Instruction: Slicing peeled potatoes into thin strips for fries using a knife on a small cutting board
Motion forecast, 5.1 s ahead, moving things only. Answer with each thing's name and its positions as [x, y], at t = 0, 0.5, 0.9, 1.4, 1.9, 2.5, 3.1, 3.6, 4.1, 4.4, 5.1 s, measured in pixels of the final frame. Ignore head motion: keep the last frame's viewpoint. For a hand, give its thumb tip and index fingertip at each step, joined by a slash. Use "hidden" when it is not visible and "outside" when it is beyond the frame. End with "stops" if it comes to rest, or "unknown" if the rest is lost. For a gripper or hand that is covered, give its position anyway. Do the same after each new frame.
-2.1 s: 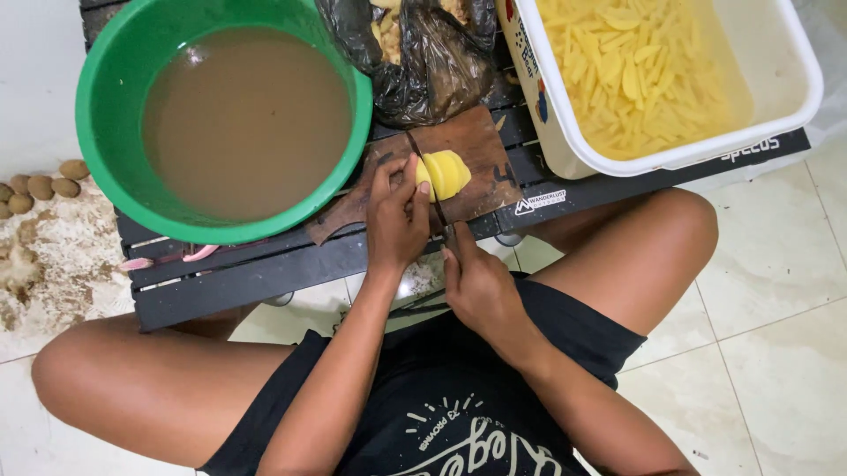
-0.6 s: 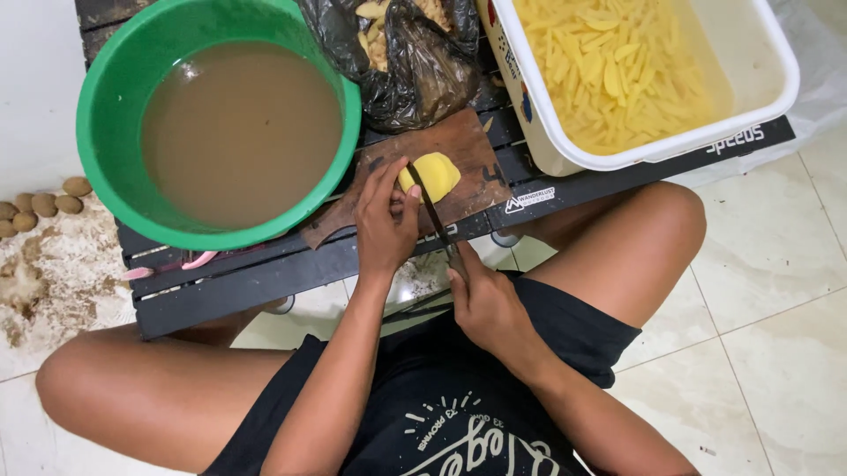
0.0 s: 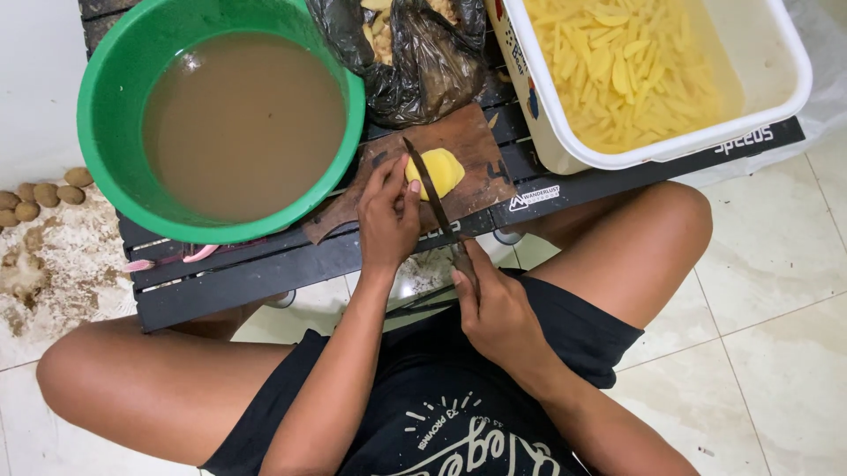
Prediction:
kitchen knife: [437, 206] [436, 207] [433, 206] [431, 204] [424, 202] [436, 188] [500, 179] [476, 186] [459, 189] [460, 186] [478, 188]
sliced peeled potato: [434, 173] [436, 175] [435, 175] [434, 176] [436, 175] [436, 172] [448, 168] [399, 186] [389, 186] [392, 184] [401, 182]
left hand: [416, 184]/[409, 157] [416, 182]/[408, 162] [411, 183]/[407, 163] [413, 182]/[404, 165] [415, 185]/[406, 167] [421, 186]/[405, 164] [472, 184]/[460, 145] [411, 192]/[394, 163] [414, 191]/[404, 163] [416, 187]/[413, 166] [436, 179]/[434, 170]
right hand: [455, 275]/[463, 239] [453, 277]/[463, 243] [450, 276]/[459, 241] [445, 270]/[453, 237] [434, 248]/[444, 217] [448, 244]/[458, 213] [508, 238]/[516, 209] [490, 238]/[498, 210] [474, 243]/[482, 214] [476, 239]/[484, 212] [483, 244]/[495, 215]

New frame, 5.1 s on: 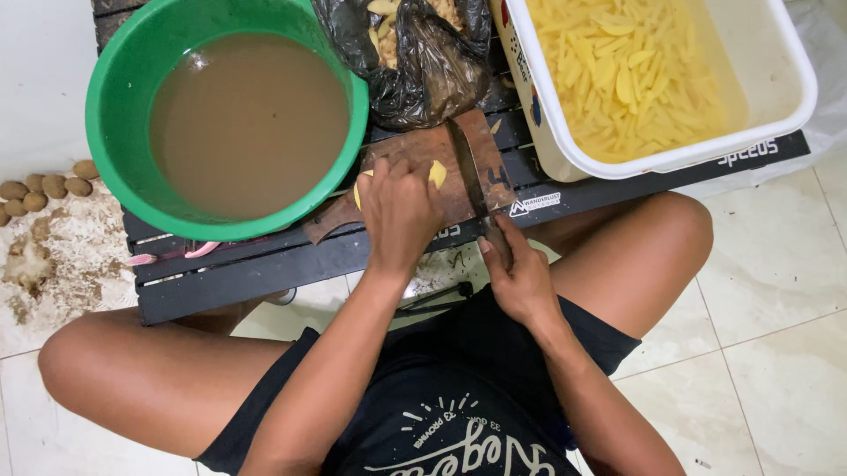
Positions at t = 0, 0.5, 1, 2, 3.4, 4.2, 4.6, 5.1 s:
kitchen knife: [475, 192] [463, 196] [459, 201] [453, 213] [454, 217] [449, 214] [455, 226] [454, 215]
left hand: [434, 181]/[432, 173] [442, 194]/[434, 171] [442, 179]/[439, 164] [440, 180]/[439, 164] [435, 174]/[428, 189] [430, 179]/[432, 183] stops
right hand: [478, 246]/[492, 219] [470, 254]/[483, 224] [466, 249]/[478, 218] [462, 267]/[475, 233] [464, 273]/[474, 238] [458, 266]/[470, 236] [466, 293]/[479, 259] [467, 274]/[477, 242]

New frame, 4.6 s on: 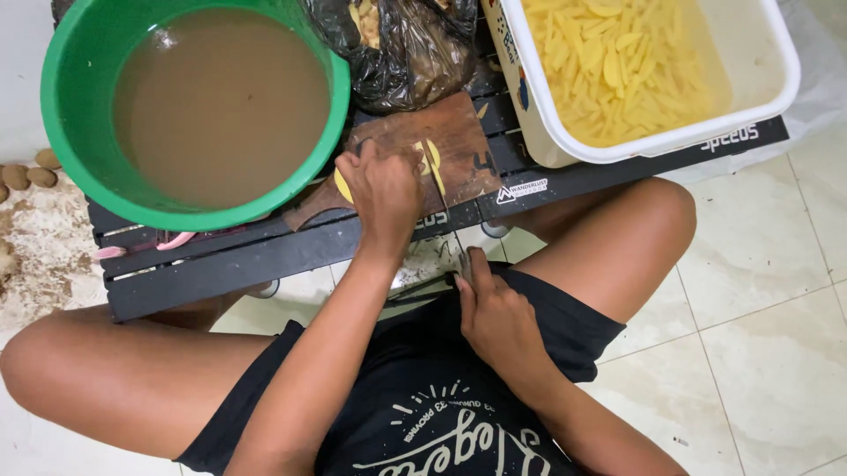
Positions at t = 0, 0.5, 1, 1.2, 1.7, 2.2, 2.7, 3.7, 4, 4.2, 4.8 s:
kitchen knife: [447, 214] [446, 203] [441, 207] [441, 207] [438, 207] [446, 212] [454, 205] [466, 198] [467, 197] [470, 198] [478, 190]
bunch of potato strips: [434, 153] [434, 153] [434, 153] [434, 153] [434, 153] [434, 153] [434, 153] [434, 153] [434, 153] [434, 153] [456, 130]
left hand: [420, 164]/[418, 169] [427, 167]/[419, 170] [419, 159]/[422, 167] [417, 160]/[415, 172] [412, 166]/[413, 177] [416, 167]/[416, 171] [419, 168]/[419, 167] [443, 151]/[438, 144] [437, 147]/[435, 143] [444, 140]/[439, 130] [398, 196]/[393, 155]
right hand: [459, 283]/[472, 248] [460, 264]/[470, 231] [453, 269]/[462, 234] [451, 266]/[459, 233] [448, 266]/[460, 228] [457, 278]/[471, 241] [463, 257]/[475, 225] [481, 249]/[486, 217] [484, 250]/[489, 216] [490, 252]/[492, 217] [495, 242]/[505, 216]

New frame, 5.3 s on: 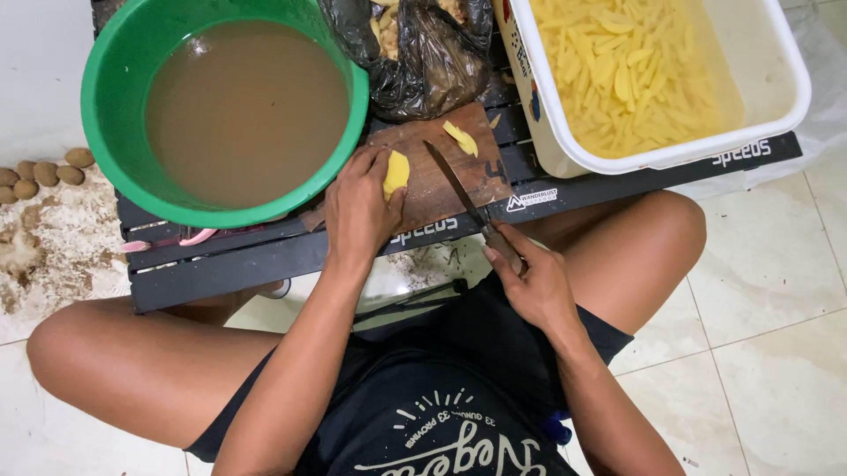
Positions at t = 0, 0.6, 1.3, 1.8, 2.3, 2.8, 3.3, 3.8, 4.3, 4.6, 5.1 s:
kitchen knife: [467, 202] [458, 214] [465, 200] [474, 199] [485, 190] [475, 196] [459, 204] [452, 204] [449, 200] [451, 203] [451, 207]
sliced peeled potato: [389, 176] [398, 172] [400, 166] [411, 171] [398, 175] [398, 169] [393, 172] stops
left hand: [402, 194]/[389, 152] [413, 190]/[397, 144] [415, 178]/[389, 142] [430, 188]/[416, 149] [439, 205]/[432, 165] [441, 181]/[424, 142] [434, 177]/[427, 153] stops
right hand: [488, 254]/[498, 228] [483, 262]/[490, 235] [486, 254]/[495, 231] [484, 251]/[500, 229] [501, 245]/[513, 221] [486, 248]/[502, 225] [470, 256]/[485, 229] [465, 258]/[472, 221] [460, 250]/[469, 216] [463, 259]/[473, 226] [462, 262]/[474, 231]

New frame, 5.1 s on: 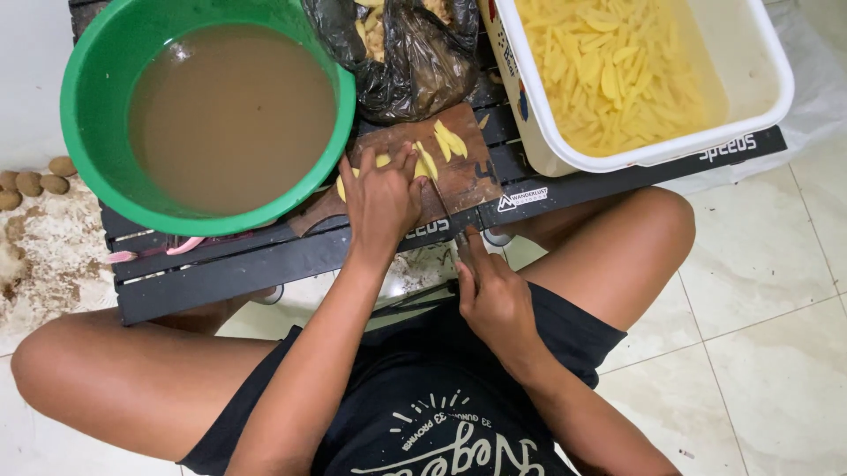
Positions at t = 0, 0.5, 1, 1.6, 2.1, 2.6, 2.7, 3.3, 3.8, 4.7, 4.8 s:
kitchen knife: [445, 208] [442, 208] [446, 213] [450, 211] [444, 211] [445, 214] [450, 220] [441, 212] [439, 211] [467, 225] [475, 217]
sliced peeled potato: [381, 173] [379, 173] [378, 170] [380, 169] [379, 169] [379, 168] [378, 168] [378, 167] [374, 166] [367, 172] [364, 181]
right hand: [457, 263]/[468, 231] [454, 262]/[466, 228] [458, 267]/[469, 235] [463, 265]/[475, 233] [458, 262]/[468, 229] [460, 268]/[471, 235] [465, 276]/[474, 243] [455, 264]/[464, 230] [448, 263]/[461, 233] [489, 291]/[497, 259] [494, 278]/[503, 245]

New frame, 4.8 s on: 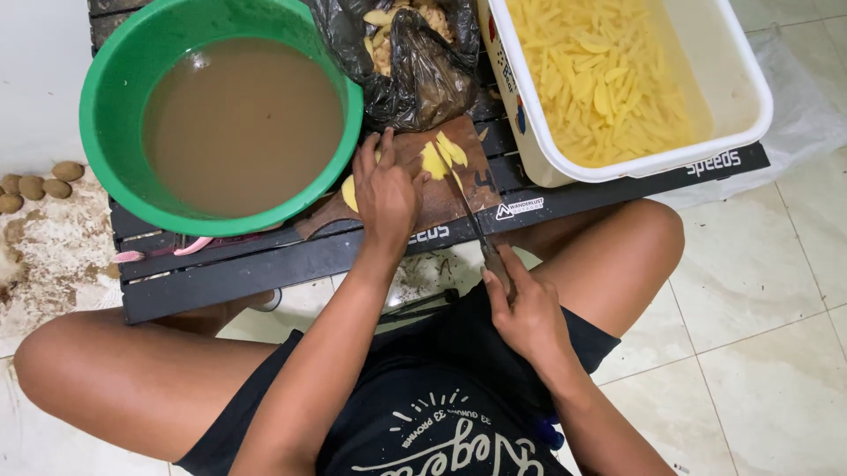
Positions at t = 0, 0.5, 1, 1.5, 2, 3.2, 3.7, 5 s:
kitchen knife: [472, 218] [479, 204] [458, 211] [449, 210] [453, 212] [441, 204] [452, 227] [436, 203]
sliced peeled potato: [365, 184] [373, 183] [373, 183] [382, 173] stops
bunch of potato strips: [443, 156] [459, 150] [449, 151] stops
left hand: [427, 175]/[423, 161] [468, 180]/[454, 164] [433, 178]/[420, 144] [407, 186]/[377, 145] [423, 188]/[404, 159] [418, 192]/[413, 162] [412, 187]/[406, 158] [413, 186]/[409, 155]
right hand: [490, 277]/[499, 246] [491, 252]/[493, 215] [475, 264]/[483, 232] [467, 264]/[481, 235] [465, 261]/[479, 232] [453, 256]/[463, 224] [472, 289]/[481, 256] [444, 254]/[459, 221]

